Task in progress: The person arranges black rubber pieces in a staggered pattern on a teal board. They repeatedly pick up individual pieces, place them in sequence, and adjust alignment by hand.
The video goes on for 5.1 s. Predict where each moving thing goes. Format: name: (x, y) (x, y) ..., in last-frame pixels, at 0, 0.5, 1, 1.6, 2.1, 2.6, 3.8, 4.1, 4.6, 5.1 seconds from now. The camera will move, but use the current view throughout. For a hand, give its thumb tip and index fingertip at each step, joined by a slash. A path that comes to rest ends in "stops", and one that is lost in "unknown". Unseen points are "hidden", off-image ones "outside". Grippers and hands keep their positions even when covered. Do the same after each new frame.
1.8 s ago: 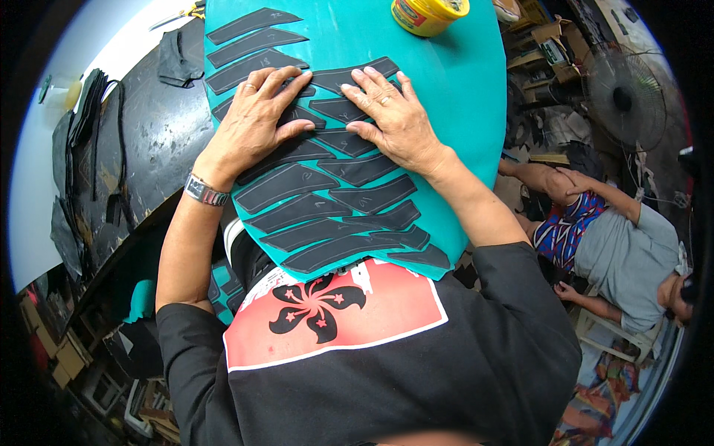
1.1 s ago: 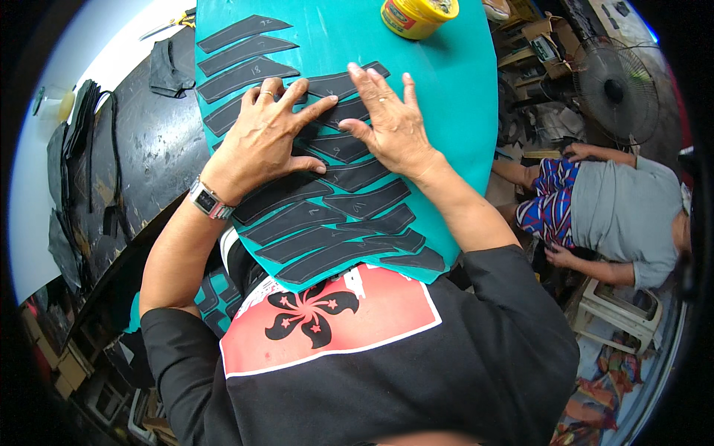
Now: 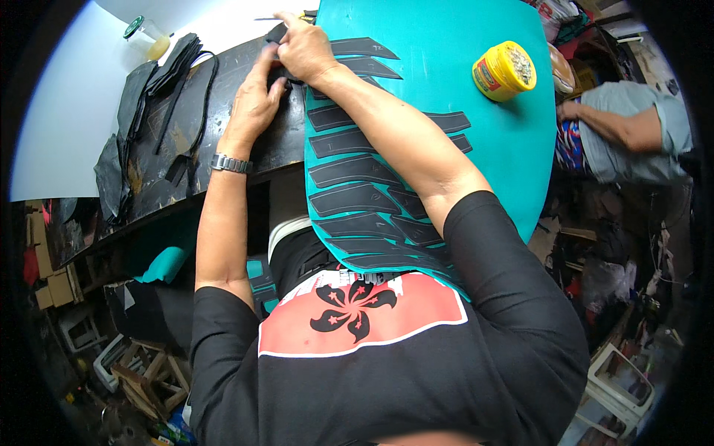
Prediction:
yellow plastic tub: (504, 71) (504, 71) (504, 71) (504, 71) (504, 71) (504, 71) (504, 71) (504, 71) (504, 71) (510, 56)
black rubber piece: (277, 35) (338, 34) (432, 83) (429, 91) (436, 96) stops
left hand: (283, 81)/(275, 46) (327, 51)/(333, 43) (381, 76)/(385, 69) (385, 102)/(389, 72) (395, 127)/(400, 93) (406, 143)/(418, 96) (397, 63)/(393, 62) (395, 62)/(390, 58) (212, 159)/(209, 145) (401, 144)/(407, 93)
right hand: (279, 41)/(273, 13) (344, 66)/(352, 17) (431, 82)/(450, 36) (431, 89)/(455, 57) (446, 94)/(458, 65) (446, 98)/(461, 60) (414, 129)/(437, 83) (419, 128)/(442, 83) (472, 102)/(512, 66) (488, 54)/(545, 37)

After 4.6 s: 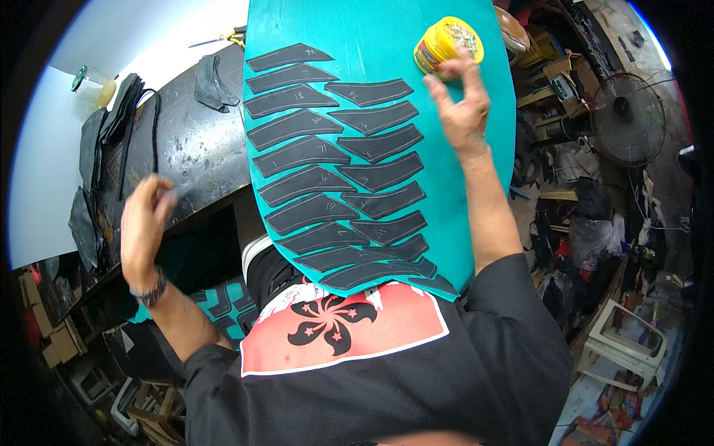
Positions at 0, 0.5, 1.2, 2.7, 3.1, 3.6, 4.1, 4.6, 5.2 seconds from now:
yellow plastic tub: (448, 47) (452, 32) (459, 34) stops
black rubber piece: hidden hidden hidden (361, 45) (373, 47) (365, 66) (372, 69) (371, 70) (385, 67)
left hand: (170, 196)/(165, 183) (345, 147)/(344, 93) (197, 106)/(176, 85) (345, 52)/(347, 36) (322, 81)/(320, 49) (329, 83)/(333, 56) (349, 108)/(351, 71) (366, 125)/(364, 78) (358, 111)/(352, 71)
right hand: (417, 88)/(454, 42) (431, 34)/(489, 6) (226, 79)/(213, 43) (366, 45)/outside (373, 52)/(407, 13) (371, 64)/(401, 26) (387, 63)/(406, 29) (391, 66)/(406, 32) (347, 110)/(355, 62)

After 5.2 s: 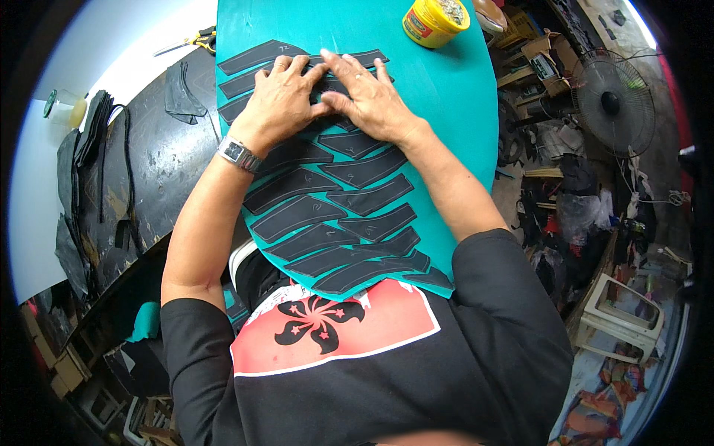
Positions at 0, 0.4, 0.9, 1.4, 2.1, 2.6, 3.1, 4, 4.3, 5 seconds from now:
teal board: (363, 125) (363, 125) (363, 125) (363, 125) (363, 125) (363, 125) (363, 125) (363, 125) (366, 133) (366, 170)
black rubber piece: (359, 59) (338, 62) stops
black rubber piece: hidden hidden hidden hidden hidden (179, 73) (206, 51) (417, 33) (425, 46) (422, 63)
left hand: (334, 104)/(326, 63) (332, 92)/(326, 54) (289, 101)/(289, 61) (181, 119)/(146, 92) (186, 121)/(158, 91) (189, 121)/(175, 90) (203, 83)/(201, 77) (283, 299)/(337, 243) (289, 258)/(325, 239) (324, 312)/(334, 288)
right hand: (323, 105)/(327, 54) (332, 97)/(348, 48) (312, 71)/(328, 23) (177, 103)/(155, 79) (180, 113)/(155, 80) (192, 76)/(189, 33) (219, 67)/(231, 9) (437, 41)/(457, 14) (446, 47)/(462, 19) (447, 64)/(444, 34)

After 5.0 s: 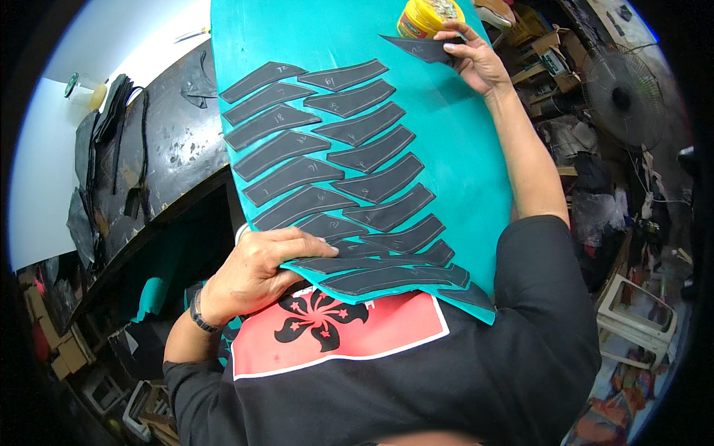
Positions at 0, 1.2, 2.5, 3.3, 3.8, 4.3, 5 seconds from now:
teal board: (363, 134) (345, 91) (357, 75) (380, 105) (349, 79) stops
black rubber piece: (424, 49) (147, 121) (158, 115) (158, 115) (158, 115) (166, 102) (220, 52)
left hand: (319, 278)/(330, 254) (145, 118)/(140, 109) (254, 143)/(240, 111) (303, 187)/(310, 169) (288, 194)/(286, 156) (163, 117)/(154, 103) (229, 63)/(227, 55)
right hand: (448, 48)/(443, 21) (255, 110)/(234, 85) (397, 283)/(314, 197) (432, 30)/outside (398, 32)/outside (245, 83)/(218, 55) (250, 64)/(251, 20)

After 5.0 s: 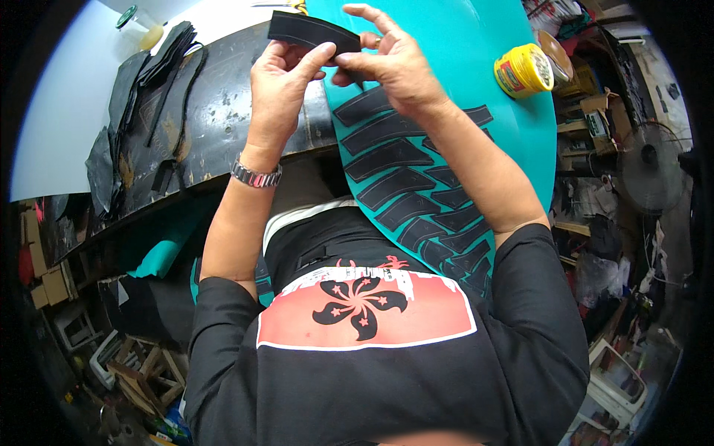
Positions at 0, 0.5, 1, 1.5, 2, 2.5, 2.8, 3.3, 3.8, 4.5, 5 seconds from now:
black rubber piece: (316, 35) (364, 74) (368, 74) (365, 74) (365, 73) (366, 73) (356, 72) (362, 71) stops
black rubber piece: hidden hidden hidden hidden hidden hidden hidden (269, 65) (305, 19) (359, 50) (359, 49)
small bunch of black rubber pieces: (271, 53) (271, 53) (271, 53) (271, 53) (271, 53) (271, 53) (271, 53) (267, 75) (267, 66) (259, 70) (259, 70)
left hand: (322, 50)/(318, 40) (338, 79)/(338, 76) (333, 77)/(333, 72) (330, 76)/(328, 72) (330, 79)/(326, 74) (331, 82)/(325, 71) (313, 80)/(304, 65) (257, 72)/(251, 60) (260, 57)/(255, 51) (331, 54)/(326, 39) (332, 55)/(324, 38)
right hand: (343, 59)/(349, 11) (379, 63)/(381, 32) (388, 68)/(393, 40) (386, 70)/(391, 39) (383, 69)/(389, 37) (383, 71)/(383, 36) (343, 113)/(344, 64) (277, 73)/(260, 35) (334, 23)/outside (378, 47)/(389, 16) (380, 45)/(391, 12)

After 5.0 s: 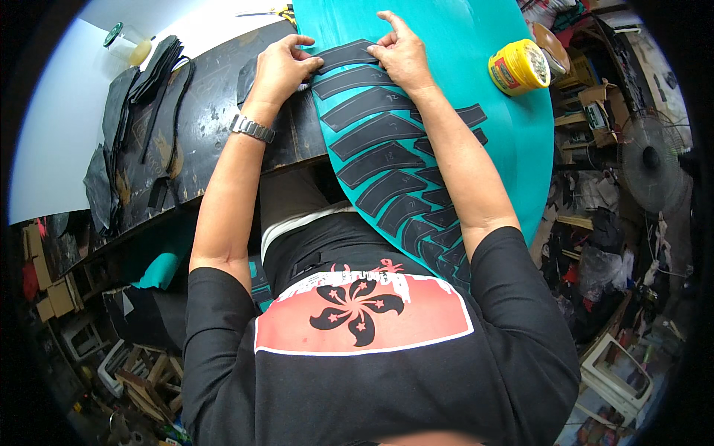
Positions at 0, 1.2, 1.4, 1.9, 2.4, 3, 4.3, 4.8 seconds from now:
black rubber piece: (346, 54) (360, 53) (345, 56) (366, 51) stops
small bunch of black rubber pieces: (247, 81) (247, 81) (247, 81) (262, 71) (270, 46) (284, 64) (271, 82) (274, 63)
left hand: (320, 61)/(311, 43) (316, 70)/(320, 58) (303, 73)/(305, 66) (256, 81)/(244, 72) (264, 73)/(264, 71) (264, 75)/(270, 70) (263, 83)/(253, 70) (266, 84)/(255, 70)
right hand: (368, 47)/(379, 13) (330, 105)/(331, 57) (352, 88)/(365, 44) (332, 79)/(339, 39) (287, 66)/(302, 19) (281, 65)/(288, 16) (283, 82)/(289, 45) (309, 48)/(296, 24)

